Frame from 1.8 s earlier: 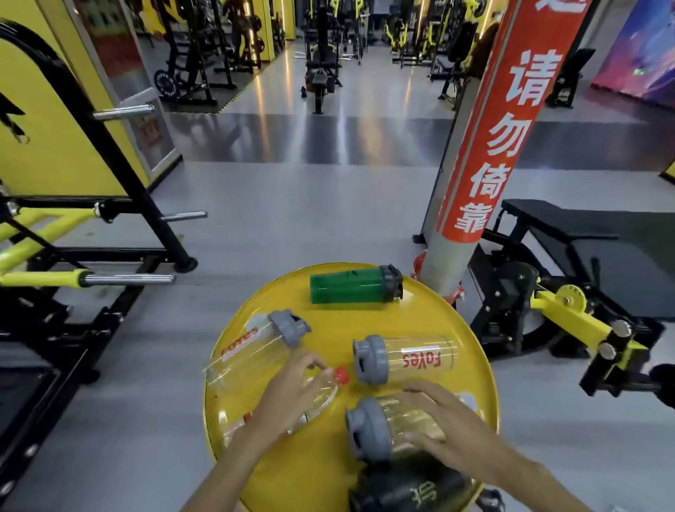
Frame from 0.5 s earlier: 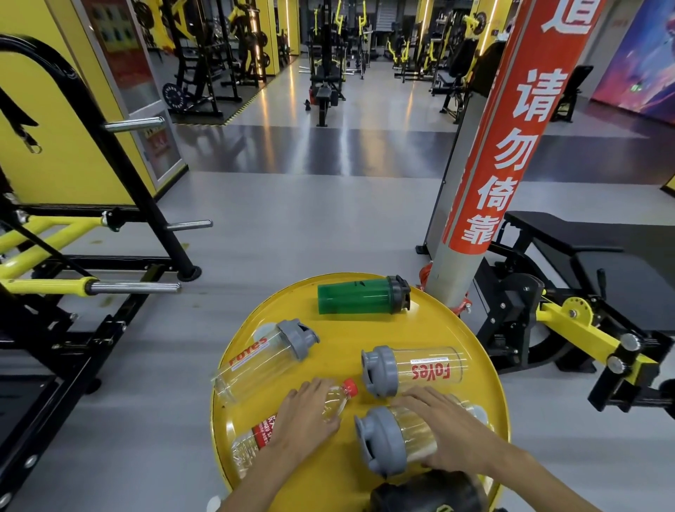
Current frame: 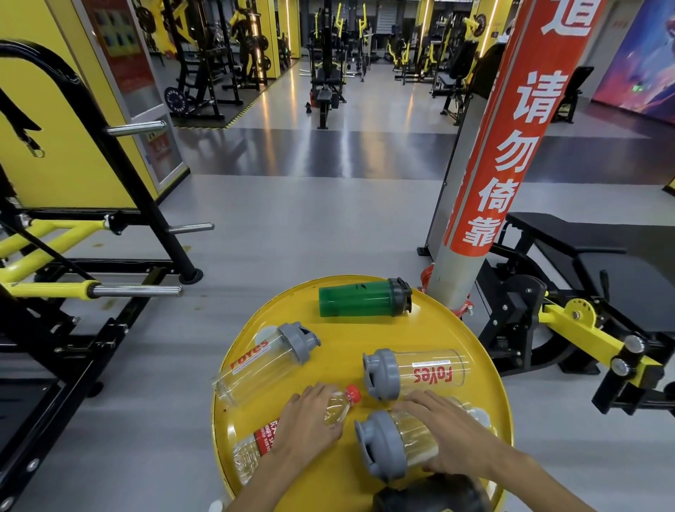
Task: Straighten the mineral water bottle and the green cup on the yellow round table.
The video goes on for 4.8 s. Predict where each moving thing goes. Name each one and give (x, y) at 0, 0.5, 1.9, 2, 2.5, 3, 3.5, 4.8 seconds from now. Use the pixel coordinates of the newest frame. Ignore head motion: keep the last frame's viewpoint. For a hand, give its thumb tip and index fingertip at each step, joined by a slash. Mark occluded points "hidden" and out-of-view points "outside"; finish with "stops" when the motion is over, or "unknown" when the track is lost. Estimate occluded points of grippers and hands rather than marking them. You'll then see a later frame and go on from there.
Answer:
mineral water bottle with red cap: (291, 431) (292, 432) (326, 333) (325, 331) (331, 303) (316, 272) stops
green shaker cup with black lid: (365, 299) (365, 299) (362, 293) (360, 295) (377, 301) (394, 309) (395, 304) (368, 272)
transparent shaker cup with gray lid: (267, 362) (267, 362) (267, 362) (267, 362) (267, 362) (267, 362) (267, 362) (306, 348)
transparent shaker cup with gray lid: (417, 440) (416, 440) (424, 427) stops
left hand: (341, 417)/(343, 384) (343, 420)/(344, 383) (351, 346)/(330, 301) (350, 345)/(330, 303) (353, 310)/(333, 280) (332, 280)/(315, 255) (335, 291)/(314, 261) (328, 327)/(288, 302)
right hand: (418, 462)/(388, 400) (415, 463)/(388, 400) (386, 312)/(387, 279) (380, 312)/(381, 272) (393, 316)/(384, 278) (415, 328)/(409, 286) (423, 326)/(425, 277) (392, 263)/(356, 237)

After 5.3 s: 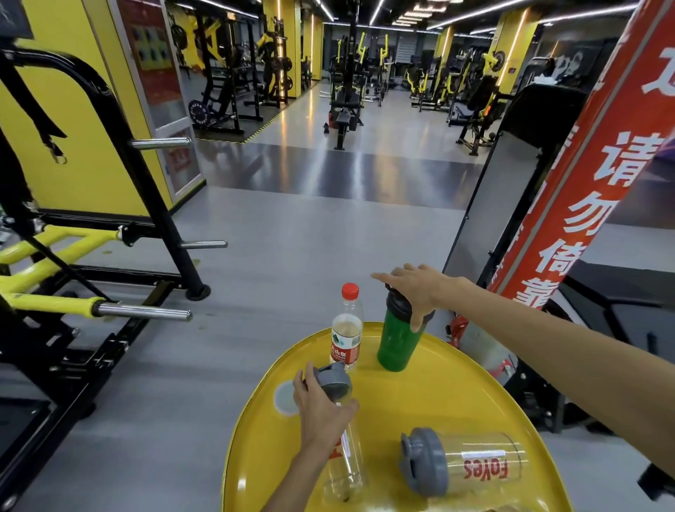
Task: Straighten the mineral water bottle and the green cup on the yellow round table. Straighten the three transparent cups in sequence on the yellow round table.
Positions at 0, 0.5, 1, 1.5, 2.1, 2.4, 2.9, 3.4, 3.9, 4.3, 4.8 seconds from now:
transparent shaker cup with gray lid: (339, 428) (349, 416) (414, 385) (481, 340) (470, 346) stops
transparent shaker cup with gray lid: (462, 462) (462, 462) (462, 462) (462, 462) (480, 459) (479, 460) (455, 444) (468, 401) (474, 405) stops
left hand: (358, 402)/(312, 361) (374, 404)/(325, 342) (435, 421)/(373, 333) (468, 453)/(445, 385) (468, 490)/(453, 417) (463, 493)/(447, 417) (413, 414)/(406, 392) (375, 413)/(373, 395) (400, 433)/(397, 410) (409, 447)/(404, 423) (407, 446)/(404, 420)
right hand: (410, 328)/(375, 273) (357, 379)/(367, 355) (421, 396)/(418, 351) (491, 356)/(483, 312) (484, 366)/(467, 317) (489, 380)/(482, 348) (454, 483)/(431, 407) (453, 428)/(465, 369) (455, 423)/(485, 381) (455, 429)/(481, 389) outside/(451, 505)

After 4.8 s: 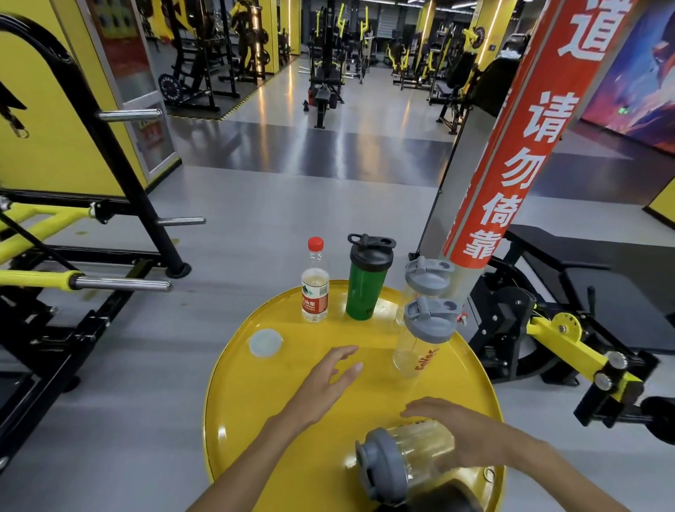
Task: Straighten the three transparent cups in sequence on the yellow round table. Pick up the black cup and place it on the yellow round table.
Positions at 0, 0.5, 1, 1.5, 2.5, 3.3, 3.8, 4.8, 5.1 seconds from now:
transparent shaker cup with gray lid: (413, 457) (395, 438) (362, 337) (362, 342) stops
black shaker cup: (438, 501) (438, 501) hidden hidden outside (311, 397) (290, 353) (293, 345) (293, 347)
left hand: (360, 364)/(361, 348) (333, 367)/(337, 351) (301, 356)/(307, 342) (316, 357)/(321, 341) (348, 421)/(353, 400) (280, 381)/(300, 349) (306, 369)/(298, 314) (316, 351)/(304, 288) (368, 351)/(371, 282)
right hand: (427, 469)/(398, 411) (411, 469)/(375, 405) (345, 363)/(370, 315) (349, 371)/(368, 325) outside/(380, 491) (294, 446)/(318, 373) (274, 394)/(306, 333) (429, 369)/(456, 345) (409, 359)/(438, 321)

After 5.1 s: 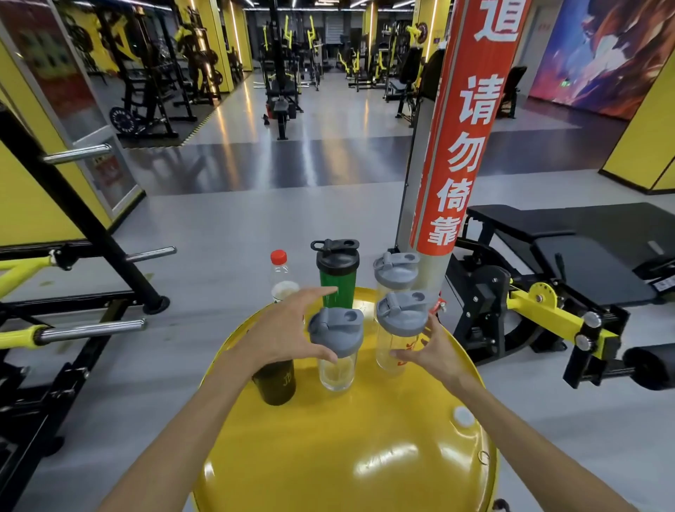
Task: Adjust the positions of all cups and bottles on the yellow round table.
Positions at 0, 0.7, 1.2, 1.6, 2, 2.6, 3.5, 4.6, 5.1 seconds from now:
transparent shaker cup with gray lid: (399, 330) (417, 326) (420, 329) stops
transparent shaker cup with gray lid: (337, 348) (351, 341) stops
left hand: (341, 356)/(336, 286) (373, 352)/(364, 303) (382, 353)/(368, 298) (347, 270)/(336, 240) (350, 280)/(352, 233) (352, 285)/(350, 253) (295, 273)/(279, 233) (295, 300)/(287, 277) (290, 295)/(265, 263)
right hand: (388, 356)/(412, 312) (407, 353)/(420, 317) (408, 356)/(420, 320) (442, 335)/(455, 290) (466, 327)/(475, 291) (452, 324)/(458, 296) (419, 230)/(414, 222) (403, 247)/(400, 235) (389, 284)/(394, 246)

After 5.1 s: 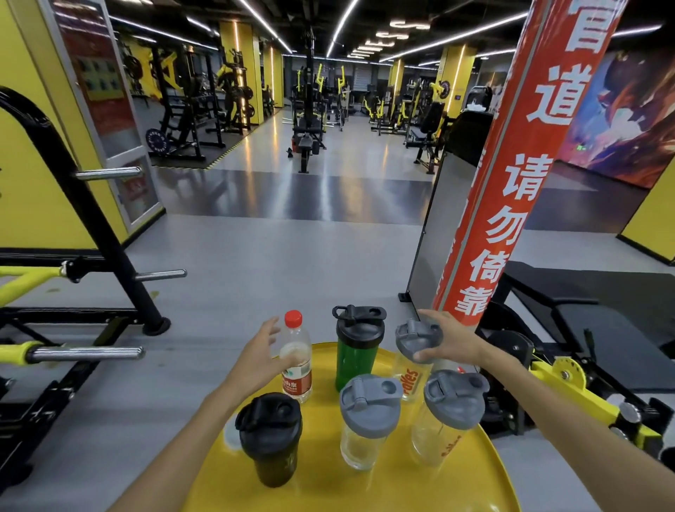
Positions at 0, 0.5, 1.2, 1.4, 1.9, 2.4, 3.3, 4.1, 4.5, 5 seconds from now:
transparent shaker cup with gray lid: (446, 416) (446, 416) (446, 416) (446, 416) (446, 416) (446, 416) (446, 416) (442, 417) (437, 400) (440, 413)
black shaker cup: (271, 438) (271, 438) (277, 440) (278, 441) (276, 442) (275, 440) (283, 433) (300, 434) stops
left hand: (303, 359)/(280, 317) (283, 371)/(278, 352) (286, 390)/(290, 383) (284, 389)/(290, 384) (283, 390)/(290, 385) (289, 399)/(291, 382) (300, 456)/(296, 379) (323, 463)/(319, 385) (325, 467)/(319, 387) (325, 471)/(318, 383)
right hand: (412, 358)/(419, 313) (419, 371)/(407, 320) (333, 325)/(324, 298) (330, 336)/(324, 305) (328, 348)/(325, 322) (361, 436)/(341, 365) (382, 446)/(355, 375) (461, 443)/(430, 362) (458, 421)/(433, 359) (458, 431)/(431, 369)

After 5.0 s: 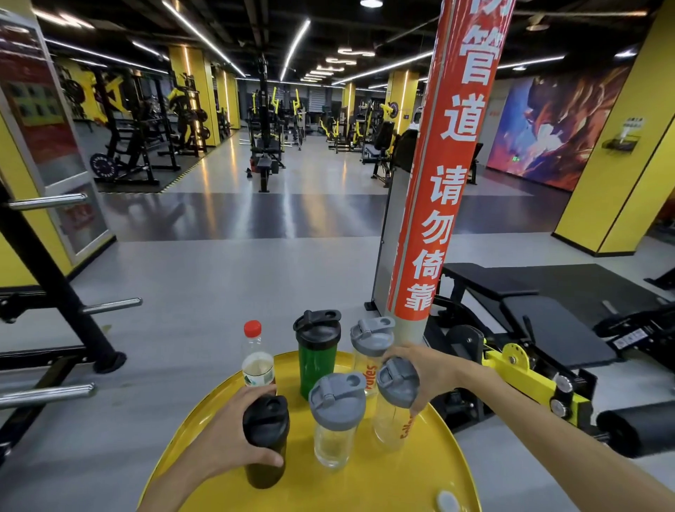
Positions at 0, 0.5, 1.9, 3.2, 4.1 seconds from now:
left hand: (288, 465)/(279, 385) (285, 466)/(278, 383) (276, 476)/(265, 390) (268, 369)/(253, 345) (243, 368)/(222, 343)
right hand: (409, 412)/(383, 361) (411, 411)/(385, 353) (353, 433)/(332, 373) (365, 354)/(363, 330) (389, 364)/(382, 337)

